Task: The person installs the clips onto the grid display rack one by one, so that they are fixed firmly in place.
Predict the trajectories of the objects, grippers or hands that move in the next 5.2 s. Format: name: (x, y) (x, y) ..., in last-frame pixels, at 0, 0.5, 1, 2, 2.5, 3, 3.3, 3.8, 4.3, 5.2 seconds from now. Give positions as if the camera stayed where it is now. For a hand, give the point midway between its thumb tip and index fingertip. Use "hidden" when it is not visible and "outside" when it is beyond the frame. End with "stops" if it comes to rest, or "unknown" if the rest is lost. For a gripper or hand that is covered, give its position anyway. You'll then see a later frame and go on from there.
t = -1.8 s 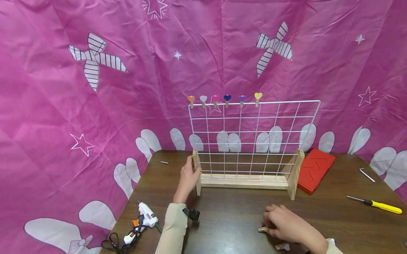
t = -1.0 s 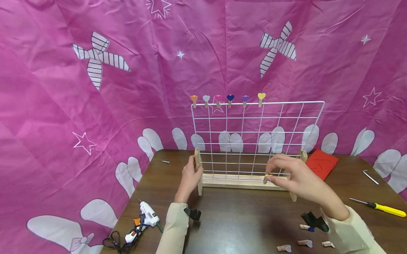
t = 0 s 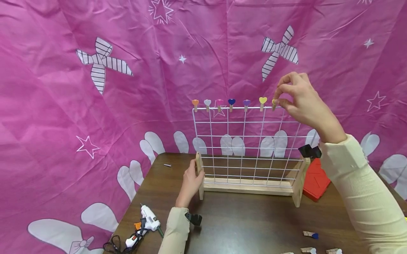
dark blue heart wooden clip: (311, 235) (311, 235) (311, 235) (311, 235) (311, 233) (310, 232) (306, 225) (305, 196) (300, 155) (294, 100)
right hand: (276, 101) (276, 98) (298, 120) (305, 212) (310, 236) (312, 236) (309, 228) (308, 201) (305, 155) (300, 95)

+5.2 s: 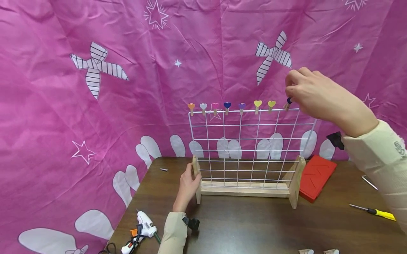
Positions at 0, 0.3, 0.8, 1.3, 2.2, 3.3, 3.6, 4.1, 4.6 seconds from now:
white heart wooden clip: (331, 252) (331, 252) (331, 252) (331, 252) (331, 252) (330, 242) (326, 213) (316, 169) (304, 115)
right hand: (293, 98) (287, 101) (289, 100) (300, 136) (317, 223) (333, 244) (325, 215) (315, 168) (307, 112)

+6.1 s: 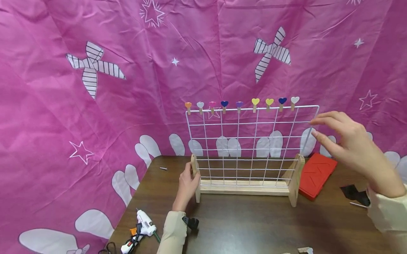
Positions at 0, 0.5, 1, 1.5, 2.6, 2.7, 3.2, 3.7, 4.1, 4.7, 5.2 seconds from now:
white heart wooden clip: (306, 250) (306, 250) (306, 250) (307, 253) (314, 190) (314, 180) (317, 122) (310, 99) (305, 102) stops
right hand: (311, 131) (301, 187) (304, 246) (309, 253) (311, 188) (314, 178) (322, 121) (313, 96) (306, 100) (311, 125) (297, 178)

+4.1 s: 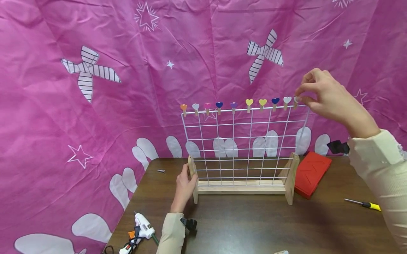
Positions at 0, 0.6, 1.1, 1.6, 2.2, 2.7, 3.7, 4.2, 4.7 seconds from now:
white heart wooden clip: (282, 253) (282, 253) (282, 253) (282, 253) outside (281, 250) (304, 152) (313, 104) (308, 102)
right hand: (298, 100) (303, 124) (291, 175) (275, 232) outside (281, 250) (306, 149) (319, 101) (313, 98)

